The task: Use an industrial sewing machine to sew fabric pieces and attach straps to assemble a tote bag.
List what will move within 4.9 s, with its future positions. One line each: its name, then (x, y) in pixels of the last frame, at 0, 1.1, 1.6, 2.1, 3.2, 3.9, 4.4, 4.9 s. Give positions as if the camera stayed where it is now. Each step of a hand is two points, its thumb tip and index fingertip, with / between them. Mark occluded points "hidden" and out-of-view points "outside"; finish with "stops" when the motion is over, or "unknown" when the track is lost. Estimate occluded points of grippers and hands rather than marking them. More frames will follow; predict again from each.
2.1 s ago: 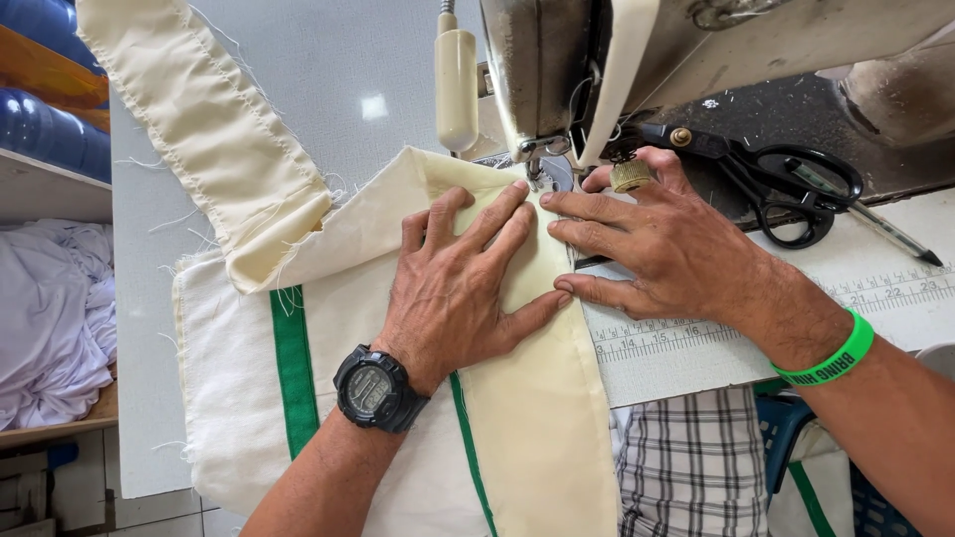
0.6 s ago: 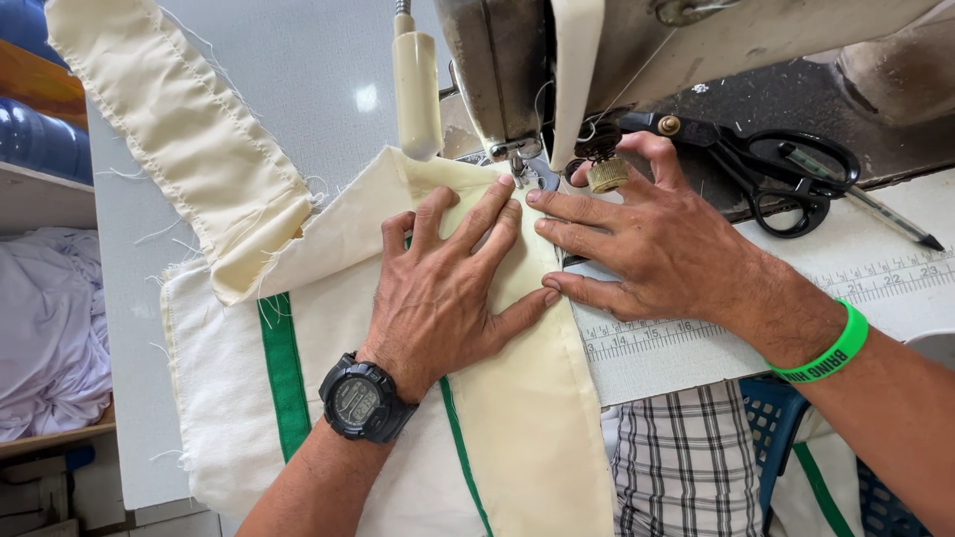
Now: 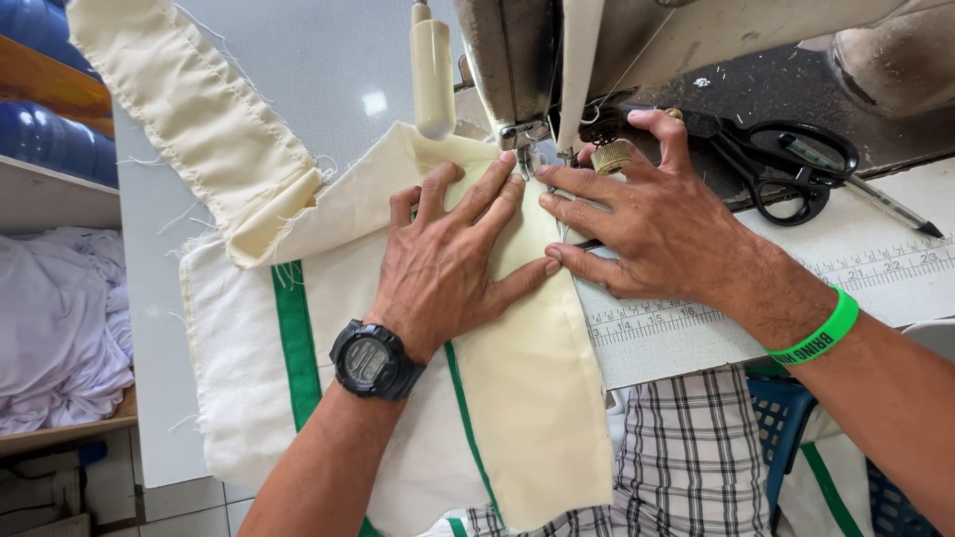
cream tote bag fabric with green straps: (380, 306) (395, 312) (411, 308) (411, 309) (418, 306) (413, 304) (413, 326) (409, 330)
left hand: (554, 260)/(518, 181) (553, 462)/(584, 446) (598, 510)/(608, 505) (585, 535)/(582, 531) (614, 535)/(617, 506) (617, 502)/(609, 495) (628, 512)/(617, 521) (584, 346)/(576, 251)
right hand: (549, 250)/(545, 199) (609, 442)/(592, 414) (606, 448)/(596, 431) (609, 463)/(601, 454) (611, 467)/(606, 466) (611, 463)/(614, 474) (635, 445)/(609, 426) (623, 433)/(601, 424)

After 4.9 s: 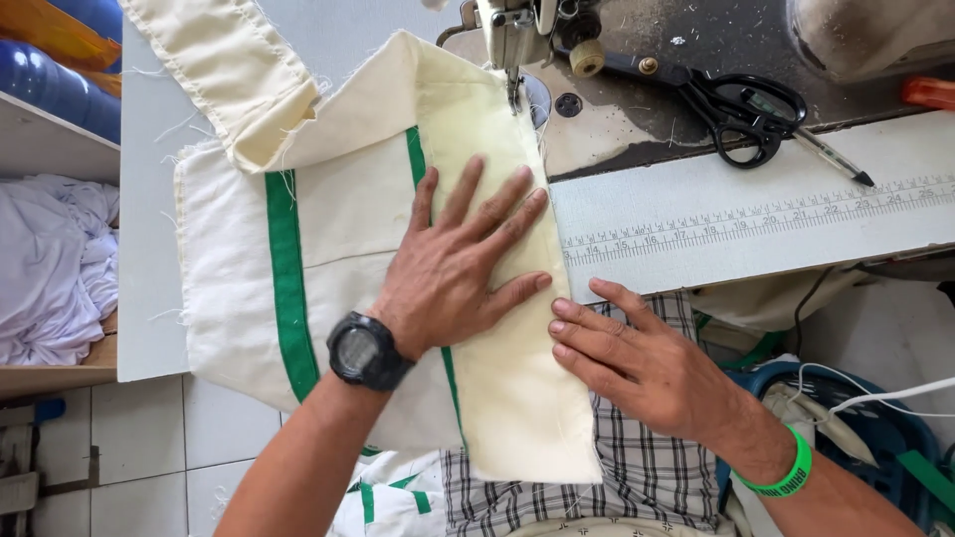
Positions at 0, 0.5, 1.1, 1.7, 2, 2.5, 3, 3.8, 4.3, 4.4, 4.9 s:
cream tote bag fabric with green straps: (380, 251) (382, 230) (382, 216) (377, 174) (374, 153) (364, 123) (357, 95) (387, 81) stops
left hand: (546, 283)/(546, 192) (551, 277)/(530, 182) (555, 273)/(539, 182) (533, 222)/(512, 133) (530, 200)/(506, 107) (521, 159)/(498, 75) (520, 121)/(505, 36) (540, 244)/(541, 231) (540, 241)/(541, 204) (542, 232)/(544, 210) (550, 257)/(549, 235)
right hand: (576, 362)/(555, 349) (575, 358)/(555, 336) (584, 378)/(555, 330) (566, 275)/(538, 268) (559, 253)/(537, 251) (564, 217)/(531, 210) (554, 190)/(527, 179) (561, 227)/(567, 202) (563, 228)/(556, 221) (563, 226)/(562, 217) (564, 233)/(570, 230)

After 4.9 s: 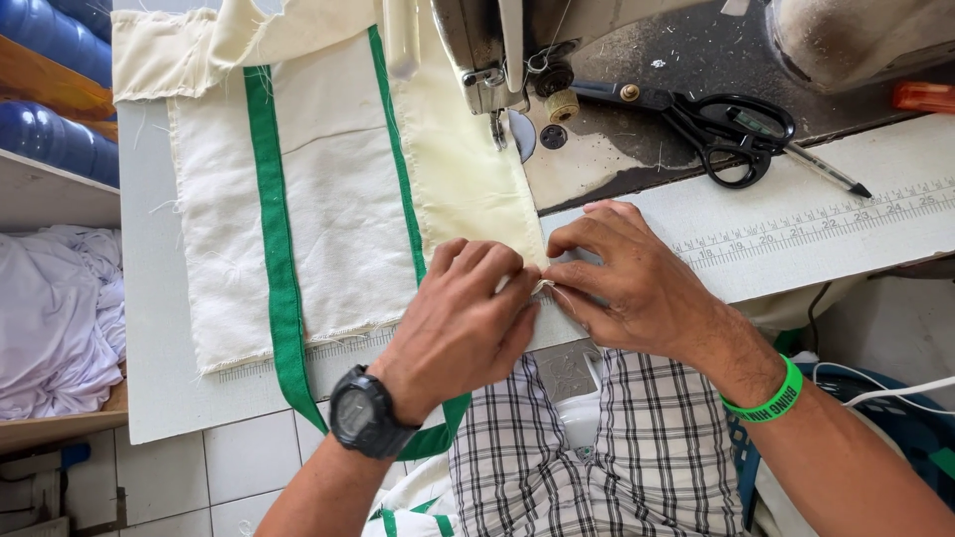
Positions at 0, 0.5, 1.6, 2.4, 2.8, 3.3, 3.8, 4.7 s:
cream tote bag fabric with green straps: (352, 152) (347, 156) (345, 136) (334, 111) (329, 99) (325, 104) (323, 101) (316, 85)
left hand: (536, 305)/(534, 281) (519, 264)/(513, 206) (521, 249)/(511, 202) (503, 198)/(494, 148) (503, 178)/(492, 137) (497, 215)/(500, 201) (500, 231)/(504, 192) (488, 194)/(495, 170)
right hand: (548, 280)/(553, 277) (528, 317)/(547, 289) (534, 291)/(542, 267) (523, 243)/(528, 213) (522, 224)/(527, 195) (524, 222)/(520, 190) (522, 232)/(517, 196) (515, 227)/(518, 163)

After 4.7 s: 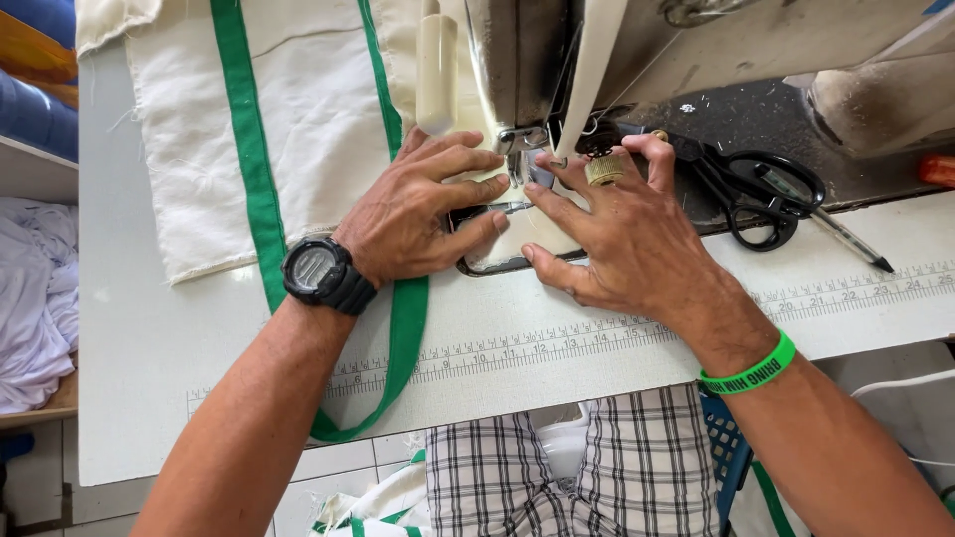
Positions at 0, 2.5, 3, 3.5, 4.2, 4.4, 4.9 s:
cream tote bag fabric with green straps: (321, 82) (303, 71) (243, 74) (226, 219) (220, 251) (198, 260) (202, 309)
black tailor scissors: (728, 176) (728, 176) (728, 176) (728, 176) (647, 233) (640, 343) (560, 380)
left hand: (503, 216)/(511, 188) (478, 150)/(492, 112) (424, 131)/(424, 82) (396, 227)/(386, 170) (449, 309)/(432, 290) (446, 315)/(426, 292) (459, 324)/(429, 295)

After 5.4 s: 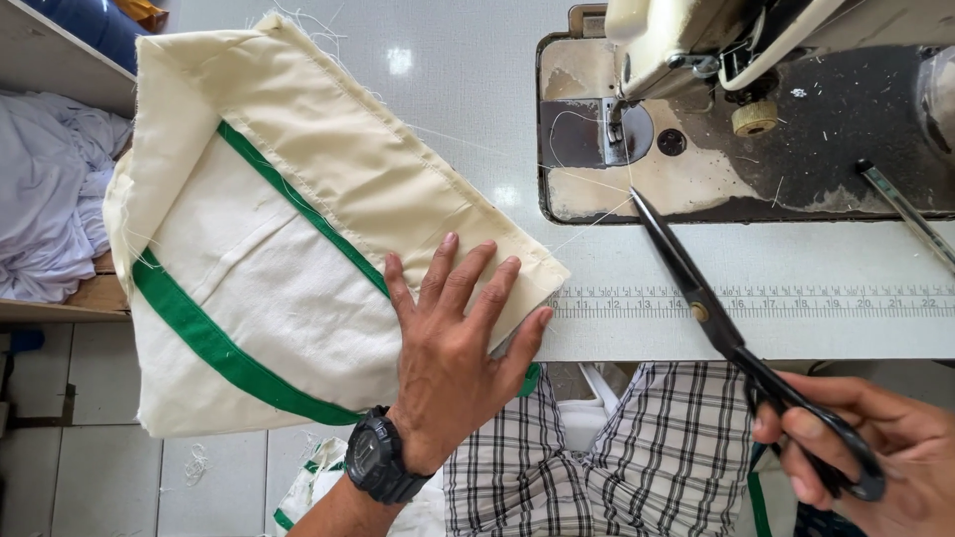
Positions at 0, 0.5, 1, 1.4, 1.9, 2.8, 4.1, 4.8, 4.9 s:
cream tote bag fabric with green straps: (303, 242) (316, 242) (314, 245) (311, 229) (302, 213) (328, 117) stops
black tailor scissors: (739, 355) (685, 389) (782, 324) (832, 205) (780, 177) (790, 199) stops
left hand: (546, 313)/(517, 266) (548, 316)/(536, 291) (550, 315)/(521, 255) (473, 174)/(377, 129) (402, 257)/(324, 186) (503, 295)/(485, 248) (396, 289)/(376, 252) (406, 317)/(394, 294) (401, 310)/(388, 290)
right hand: (792, 422)/(776, 379) (739, 445)/(712, 410) (810, 405)/(817, 336) (822, 276)/(831, 236) (794, 231)/(791, 189) (542, 302)/(535, 237) (577, 287)/(577, 249) (555, 273)/(541, 242) (559, 278)/(564, 254)

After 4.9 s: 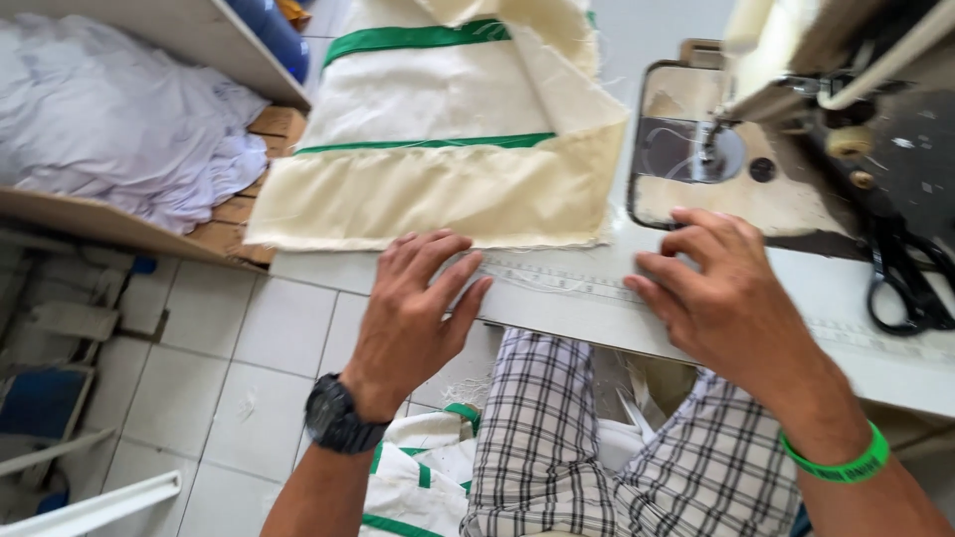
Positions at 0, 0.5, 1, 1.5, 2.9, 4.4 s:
cream tote bag fabric with green straps: (448, 104) (448, 104) (452, 113) (429, 166) (431, 179) (386, 175)
left hand: (486, 281)/(479, 262) (538, 287)/(537, 267) (574, 280)/(555, 233) (485, 214)/(445, 248) (396, 355)/(361, 352) (225, 241)/(193, 241)
right hand: (633, 284)/(642, 263) (635, 283)/(650, 251) (625, 270)/(648, 246) (640, 271)/(658, 256) (590, 234)/(537, 221) (579, 183)/(551, 184)

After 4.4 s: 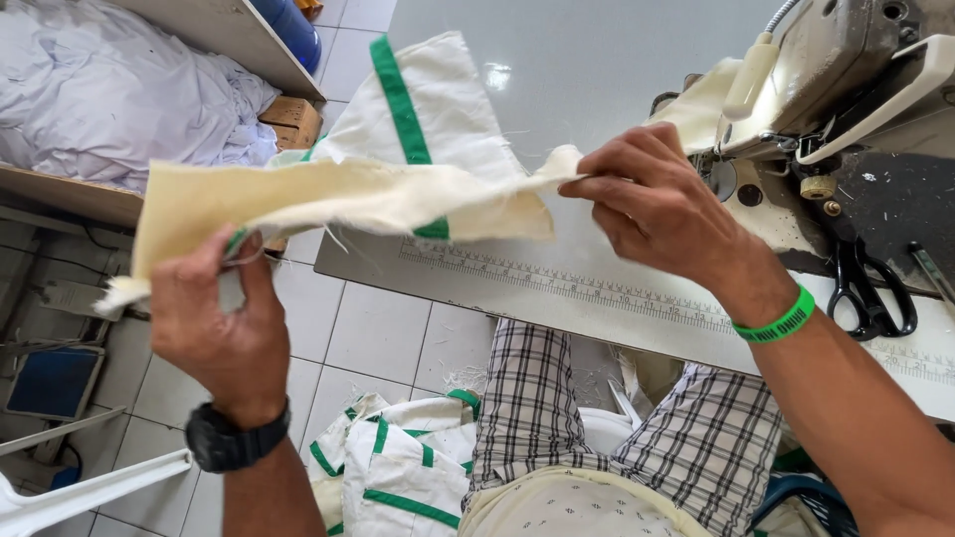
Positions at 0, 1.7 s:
cream tote bag fabric with green straps: (403, 172) (341, 219)
right hand: (591, 189)/(566, 190) (663, 226)/(672, 200)

